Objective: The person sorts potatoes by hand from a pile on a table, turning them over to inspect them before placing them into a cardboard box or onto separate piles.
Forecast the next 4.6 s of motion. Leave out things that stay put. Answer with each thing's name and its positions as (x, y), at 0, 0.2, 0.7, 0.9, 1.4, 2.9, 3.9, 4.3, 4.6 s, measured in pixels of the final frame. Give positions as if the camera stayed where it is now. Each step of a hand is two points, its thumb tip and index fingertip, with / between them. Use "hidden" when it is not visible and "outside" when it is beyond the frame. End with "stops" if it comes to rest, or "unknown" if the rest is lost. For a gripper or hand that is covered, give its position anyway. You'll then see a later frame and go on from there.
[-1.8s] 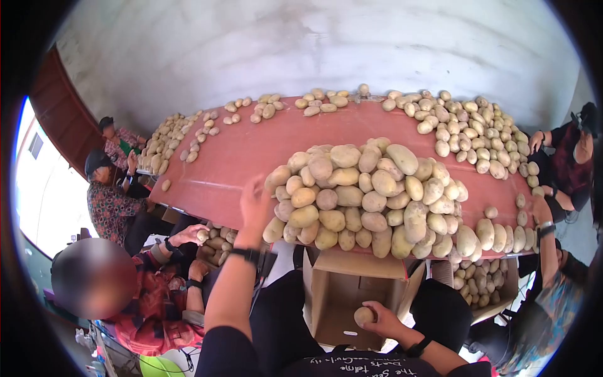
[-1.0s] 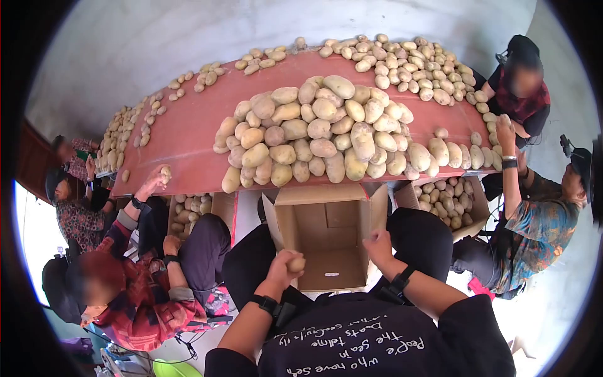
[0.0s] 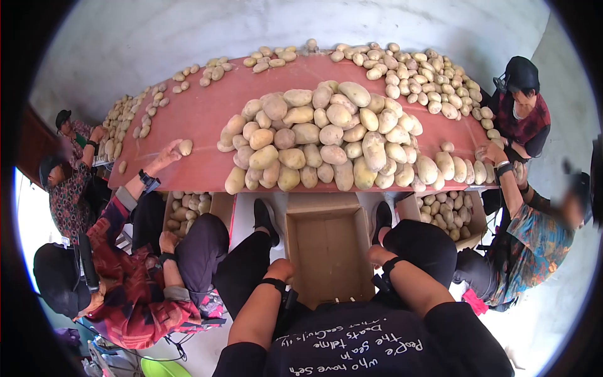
open cardboard box: (328, 254) (330, 248) (324, 237) (327, 233) (340, 226) stops
round tan potato: hidden hidden (293, 271) (295, 272) (307, 251) (269, 282) (266, 282) (309, 227) (312, 214)
left hand: (293, 267)/(287, 269) (293, 266)/(290, 265) (300, 260)/(295, 264) (303, 261)/(298, 266) (304, 236)/(314, 241) (251, 299)/(266, 255) (248, 300)/(262, 263) (278, 205)/(317, 200) (306, 166)/(331, 171)
right hand: (368, 257)/(368, 262) (368, 244)/(368, 247) (362, 237)/(363, 237) (366, 234)/(366, 233) (333, 234)/(334, 225) unknown

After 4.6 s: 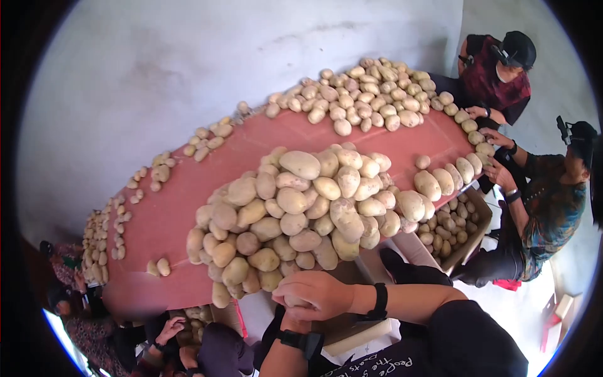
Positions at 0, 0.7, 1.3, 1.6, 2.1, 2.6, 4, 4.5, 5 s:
round tan potato: (300, 339) (298, 306) (296, 300) (306, 290) hidden hidden hidden hidden hidden
greenish-tan potato: (348, 181) (348, 181) (348, 181) (347, 176) (331, 234) (318, 265) (330, 293) stops
pale oval potato: (367, 188) (367, 188) (367, 188) (367, 188) (367, 188) (367, 188) (360, 189) (364, 183) (357, 200)
left hand: (277, 277)/(306, 267) (282, 315)/(300, 289) (262, 288)/(309, 294) (279, 287)/(313, 276) (352, 309)/(353, 312) (357, 310)/(350, 316) (315, 278)/(340, 278) (314, 282)/(339, 280) (315, 283)/(339, 279)
right hand: (293, 308)/(280, 289) (352, 254)/(337, 241) (356, 197)/(365, 173) (345, 194)/(355, 166) (344, 238)/(322, 217) (317, 260)/(304, 262) (362, 202)/(362, 177) (373, 182)/(368, 166) (371, 185)/(348, 179)

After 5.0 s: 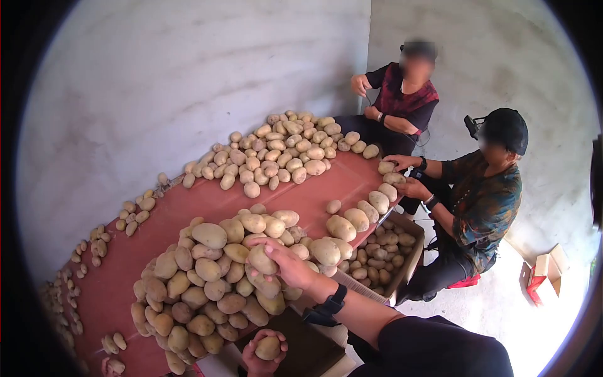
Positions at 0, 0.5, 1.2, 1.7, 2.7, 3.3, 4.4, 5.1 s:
greenish-tan potato: (268, 348) (259, 343) (278, 351) (289, 355) hidden hidden hidden hidden
pale oval potato: (263, 259) (250, 269) (234, 326) (239, 331) (259, 357) (251, 353) hidden hidden
pale yellow potato: (237, 253) (237, 253) (237, 253) (237, 253) (214, 261) (250, 319) (295, 357) hidden
left hand: (248, 339)/(270, 332) (233, 341)/(258, 324) (271, 351)/(273, 345) (272, 339)/(284, 335) (260, 347)/(263, 341) (243, 340)/(257, 340) (287, 343)/(294, 349) (283, 340)/(287, 338)
right hand: (267, 245)/(248, 243) (262, 251)/(238, 251) (241, 316)/(233, 317) (257, 334)/(235, 326) (211, 279)/(203, 260) (227, 319)/(218, 319) (259, 277)/(256, 263) (264, 294)/(259, 262)

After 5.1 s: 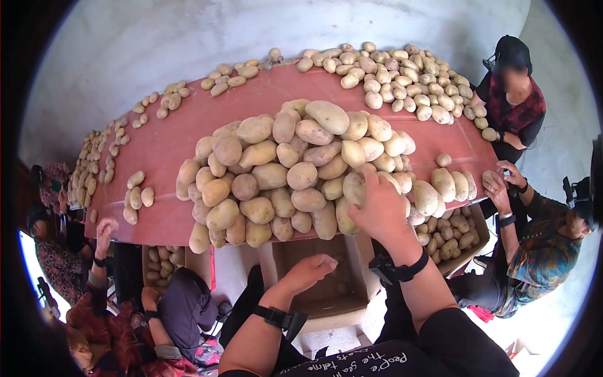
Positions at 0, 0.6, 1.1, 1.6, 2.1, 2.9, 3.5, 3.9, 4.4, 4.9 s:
large long potato: (355, 191) (364, 214) (375, 216) (323, 245) (300, 270) hidden hidden hidden hidden hidden
orange-tinted potato: (216, 192) (216, 192) (216, 192) (216, 192) (216, 192) (216, 191) (205, 201) (289, 253) (286, 292) (293, 289)
left hand: (334, 265)/(335, 265) (334, 257)/(345, 252) (333, 259)/(345, 249) (314, 257)/(323, 226) (226, 231)/(207, 217) (226, 196)/(199, 183) (218, 207)/(189, 194) (254, 227)/(249, 209) (230, 228)/(209, 199) (232, 223)/(209, 200)
right hand: (355, 208)/(369, 171) (367, 221)/(374, 184) (380, 224)/(377, 187) (340, 258)/(317, 225) (312, 283)/(285, 254) (293, 276)/(281, 265) (273, 265)/(261, 251) (281, 243)/(265, 243) (279, 307)/(277, 299) (291, 303)/(288, 292)

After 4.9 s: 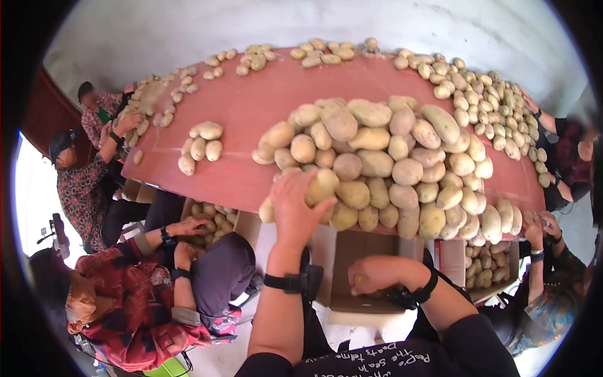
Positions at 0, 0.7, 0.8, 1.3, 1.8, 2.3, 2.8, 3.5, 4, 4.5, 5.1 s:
yellow oblong potato: (320, 188) (313, 188) (322, 193) (384, 221) (381, 260) (376, 274) (380, 281) (365, 271) (364, 261) (371, 276) hidden
round brown potato: (347, 167) (347, 167) (347, 167) (347, 167) (347, 167) (348, 166) (324, 164) (278, 192) (278, 199) (286, 199) (289, 201)
left hand: (329, 202)/(314, 172) (296, 194)/(327, 168) (305, 198)/(338, 172) (386, 236)/(393, 201) (356, 194)/(347, 171) (359, 180)/(346, 149) (310, 164)/(328, 151) (249, 185)/(272, 170) (260, 187)/(276, 181) (271, 188)/(286, 180) (274, 187)/(294, 181)
right hand: (358, 295)/(355, 283) (389, 277)/(383, 272) (390, 277)/(385, 274) (388, 266)/(377, 257) (388, 265)/(366, 250) (380, 285)/(363, 272) (381, 288)/(366, 279) (359, 265)/(346, 266) (363, 271)/(357, 259) (379, 283)/(367, 276) (386, 278)/(379, 278)

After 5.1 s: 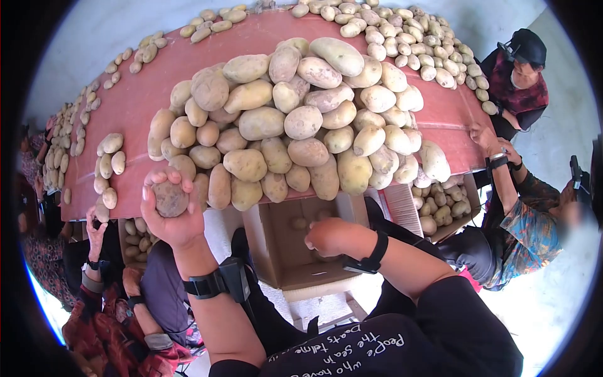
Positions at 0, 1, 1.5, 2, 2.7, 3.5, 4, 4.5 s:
round brown potato: (170, 199) (271, 254) hidden hidden hidden hidden hidden hidden
smooth beige potato: (182, 168) (182, 168) (177, 171) (179, 171) (229, 197) (275, 262) hidden hidden
left hand: (143, 192)/(158, 177) (179, 184)/(175, 166) (188, 179)/(167, 162) (192, 176)/(167, 161) (228, 218)/(231, 166) (403, 343)/(408, 296) (254, 265)/(255, 234) (186, 202)/(181, 183)
right hand: (323, 247)/(315, 248) (273, 252)/(261, 248) (302, 259)/(295, 251) (298, 262)/(293, 252) (284, 219)/(264, 229) (274, 261)/(268, 258) (280, 253)/(277, 254) (297, 264)/(295, 259)

